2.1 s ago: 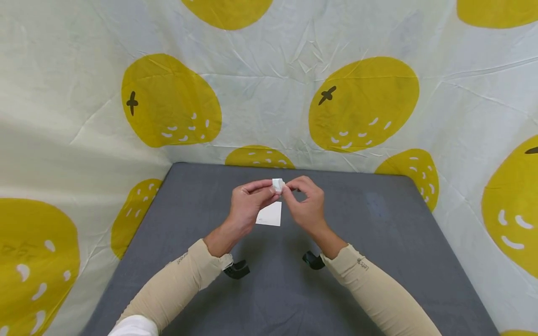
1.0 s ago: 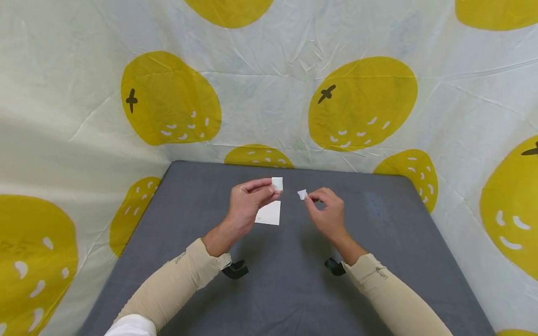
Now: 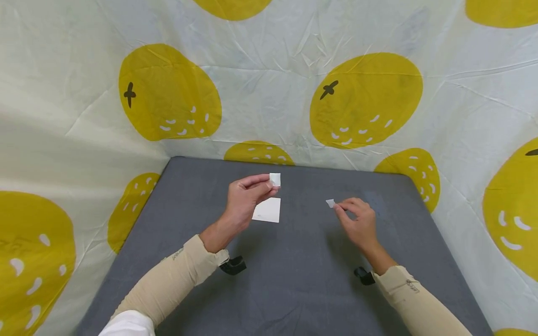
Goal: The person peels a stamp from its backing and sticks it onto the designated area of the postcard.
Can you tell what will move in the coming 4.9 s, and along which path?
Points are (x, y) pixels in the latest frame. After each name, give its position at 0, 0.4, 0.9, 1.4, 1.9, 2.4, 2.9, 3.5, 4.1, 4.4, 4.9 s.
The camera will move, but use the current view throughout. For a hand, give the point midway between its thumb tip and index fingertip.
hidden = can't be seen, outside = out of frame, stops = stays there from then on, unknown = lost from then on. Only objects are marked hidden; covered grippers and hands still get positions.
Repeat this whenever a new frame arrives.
green stamp with white back: (275, 179) (276, 178) (279, 177) (284, 181) (292, 188) (294, 190) (294, 191) (293, 192) (293, 196) stops
small white stamp backing paper: (330, 203) (333, 202) (344, 231) stops
left hand: (277, 181) (277, 179) (280, 180) (286, 183) (294, 189) (296, 192) stops
right hand: (341, 208) (345, 206) (344, 207) (333, 203) (311, 193) (303, 192) (304, 194) (303, 197) (305, 197) (302, 196) (299, 194)

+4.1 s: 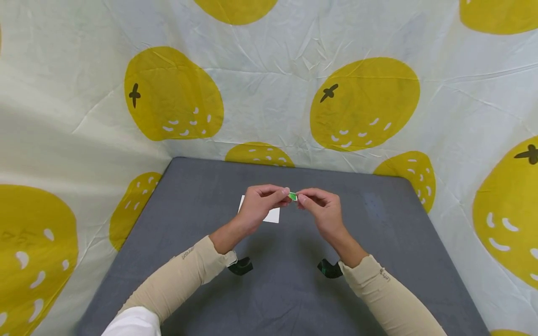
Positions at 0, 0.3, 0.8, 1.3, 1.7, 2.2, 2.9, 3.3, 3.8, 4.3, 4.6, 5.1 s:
left hand: (294, 193) (294, 195) (293, 194) (286, 193) (281, 194) (268, 193) (256, 193) (250, 195) (247, 198) (246, 200) (245, 201) (245, 205)
right hand: (304, 197) (301, 197) (298, 194) (296, 194) (295, 198) (298, 199) (298, 198) (296, 197) (295, 196) (293, 194) stops

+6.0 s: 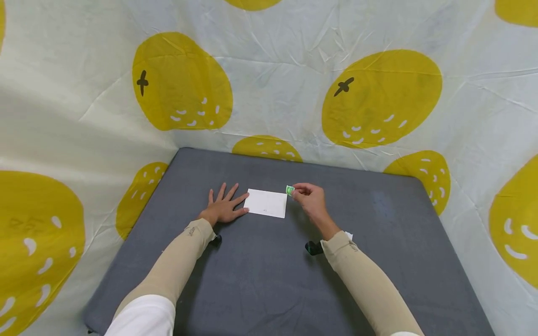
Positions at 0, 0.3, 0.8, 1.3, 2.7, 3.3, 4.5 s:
green stamp with white back: (290, 190) (289, 191) (287, 192) (285, 192) (285, 193) (284, 193) (282, 197)
right hand: (298, 191) (297, 192) (294, 193) (292, 193) (292, 194) stops

